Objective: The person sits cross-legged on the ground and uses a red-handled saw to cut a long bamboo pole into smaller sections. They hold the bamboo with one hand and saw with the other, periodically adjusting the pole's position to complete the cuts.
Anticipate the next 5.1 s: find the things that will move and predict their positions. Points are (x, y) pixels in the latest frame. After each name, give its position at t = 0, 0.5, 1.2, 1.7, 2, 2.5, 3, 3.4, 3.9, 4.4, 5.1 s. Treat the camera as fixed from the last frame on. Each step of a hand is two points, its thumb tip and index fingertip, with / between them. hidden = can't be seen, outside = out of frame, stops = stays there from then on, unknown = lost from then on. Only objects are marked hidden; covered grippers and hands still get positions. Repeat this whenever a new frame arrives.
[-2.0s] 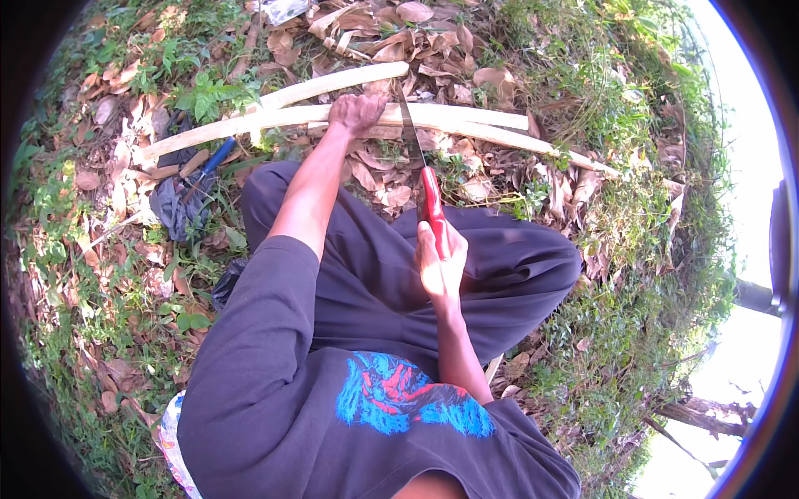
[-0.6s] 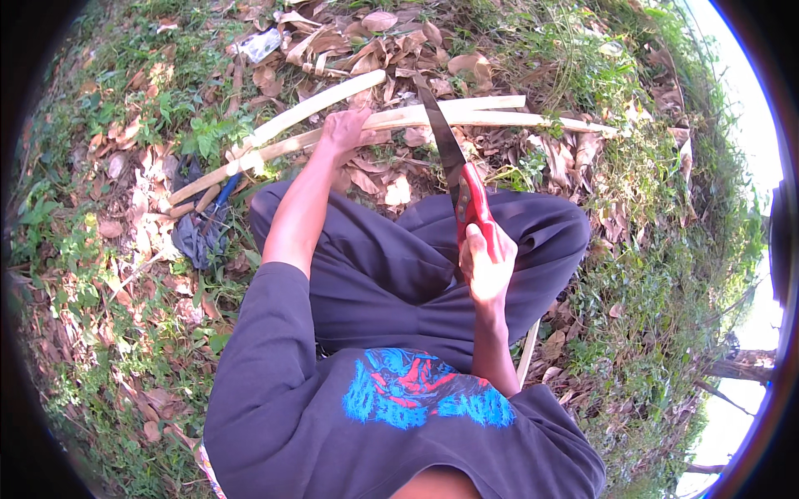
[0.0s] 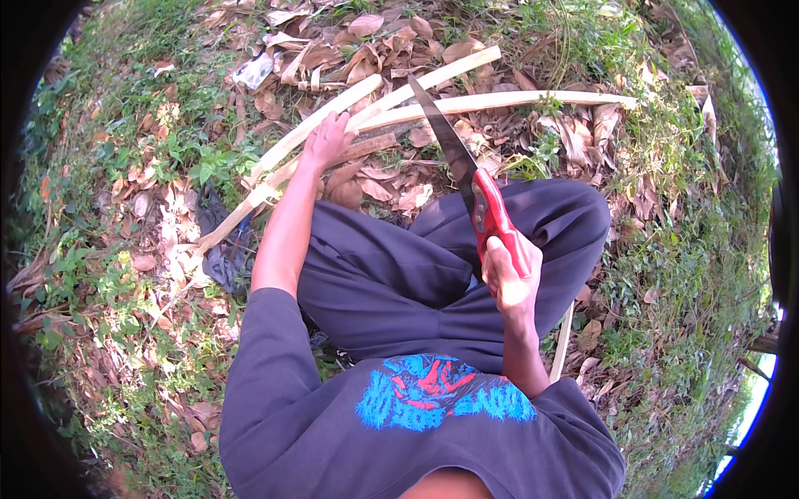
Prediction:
red-handled saw: (477, 181) (454, 186) (421, 174) (414, 160) (413, 164) (409, 163) (404, 165) (398, 179) (419, 157) (393, 157) (397, 156)
left hand: (355, 136)/(347, 118) (359, 126)/(349, 118) (364, 120)/(357, 115) (367, 120)/(361, 114) (367, 122)/(360, 115) (368, 121)/(361, 115) (368, 121)/(361, 113) (369, 121)/(363, 116) (358, 120)/(352, 116) (354, 120)/(349, 116) (360, 130)/(357, 116)
right hand: (493, 238)/(484, 241) (464, 240)/(468, 256) (435, 223)/(441, 235) (427, 199)/(434, 217) (426, 209)/(435, 223) (423, 207)/(434, 225) (417, 212)/(424, 224) (406, 222)/(412, 228) (419, 192)/(421, 204) (395, 196)/(404, 208) (402, 193)/(415, 208)

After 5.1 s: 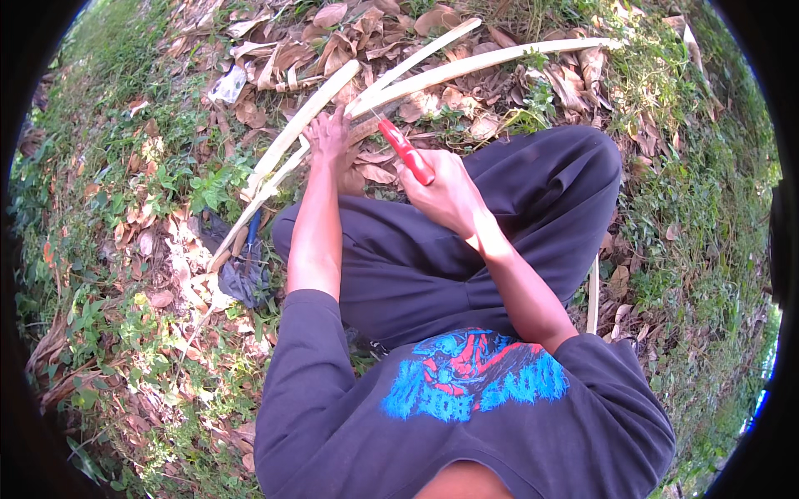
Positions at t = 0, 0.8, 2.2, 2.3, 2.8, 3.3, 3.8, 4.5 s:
red-handled saw: (391, 133) (382, 113) (389, 139) (383, 118) (388, 128) (393, 127) (393, 136) (378, 118)
left hand: (347, 119)/(341, 106) (347, 117)/(341, 104) (344, 122)/(339, 110) (346, 120)/(341, 108) (344, 121)/(339, 108) (351, 116)/(345, 105) (358, 114)/(354, 102) (358, 109)/(357, 99)
right hand: (404, 169)/(421, 182) (394, 140)/(409, 152) (399, 180)/(417, 192) (391, 145)/(406, 156) (397, 158)/(412, 171) (414, 159)/(426, 171) (421, 160)/(435, 182) (404, 125)/(415, 142)

